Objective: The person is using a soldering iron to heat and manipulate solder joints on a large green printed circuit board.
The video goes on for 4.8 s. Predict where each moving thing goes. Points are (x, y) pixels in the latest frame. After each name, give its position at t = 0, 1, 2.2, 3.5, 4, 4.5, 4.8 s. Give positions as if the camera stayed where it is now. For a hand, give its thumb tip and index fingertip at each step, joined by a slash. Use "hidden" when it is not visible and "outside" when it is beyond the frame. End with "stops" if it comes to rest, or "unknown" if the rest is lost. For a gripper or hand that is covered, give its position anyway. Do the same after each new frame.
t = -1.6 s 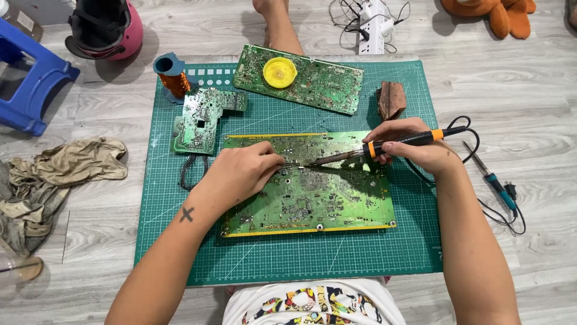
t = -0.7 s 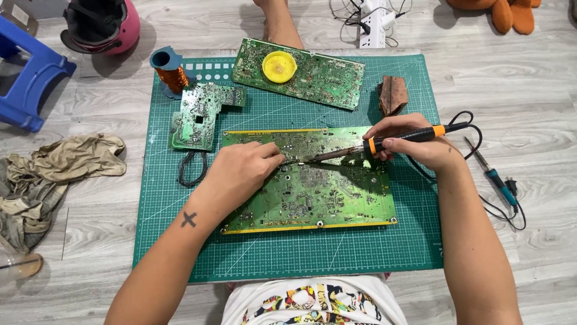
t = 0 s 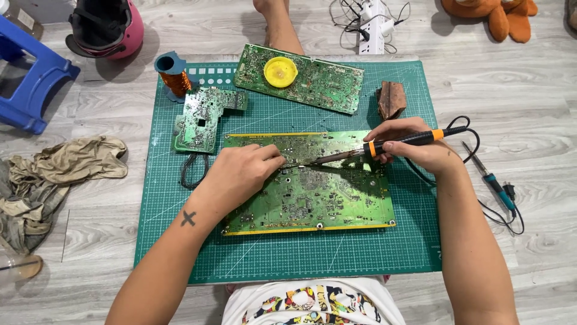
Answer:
black and orange soldering iron: (379, 148) (388, 132) (385, 142) (377, 146) (376, 146) (376, 145) (376, 141)
right hand: (387, 144)/(369, 139) (399, 125)/(388, 125) (385, 130)/(381, 135) (379, 136)/(372, 138) (374, 143)/(365, 130) (373, 145)/(364, 131) (377, 138)/(369, 128)

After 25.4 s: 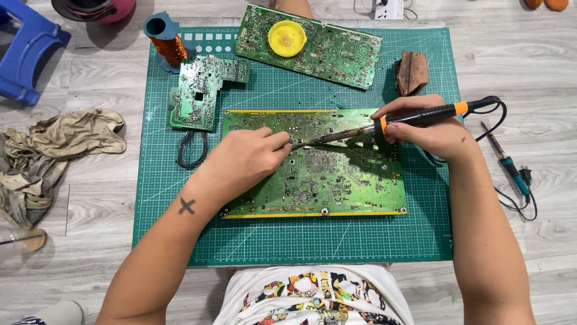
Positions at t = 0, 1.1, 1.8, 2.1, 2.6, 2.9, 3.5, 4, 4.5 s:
left hand: (281, 142)/(278, 152) (263, 148)/(277, 137) (279, 143)/(284, 130) (279, 143)/(285, 132) (277, 144)/(277, 141) (273, 144)/(283, 137) stops

